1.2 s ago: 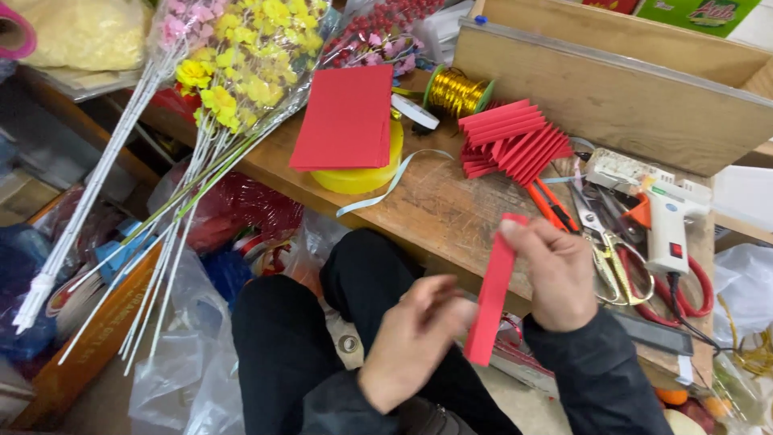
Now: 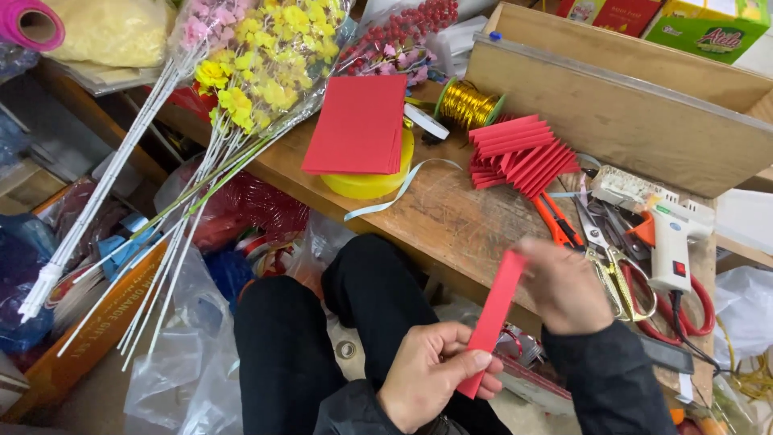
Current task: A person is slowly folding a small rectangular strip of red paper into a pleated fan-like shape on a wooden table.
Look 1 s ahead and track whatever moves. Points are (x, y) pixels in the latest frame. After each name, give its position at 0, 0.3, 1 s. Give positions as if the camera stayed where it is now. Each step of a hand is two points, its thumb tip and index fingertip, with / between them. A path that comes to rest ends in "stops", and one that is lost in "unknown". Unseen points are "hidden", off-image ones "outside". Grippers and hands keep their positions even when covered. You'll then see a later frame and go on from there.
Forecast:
folded red paper strip: (493, 321) (487, 305) (489, 313)
left hand: (489, 354)/(493, 351) (483, 338)/(486, 339) (468, 346)/(461, 298)
right hand: (519, 259)/(510, 249) (486, 285)/(474, 275) (511, 281)/(497, 282)

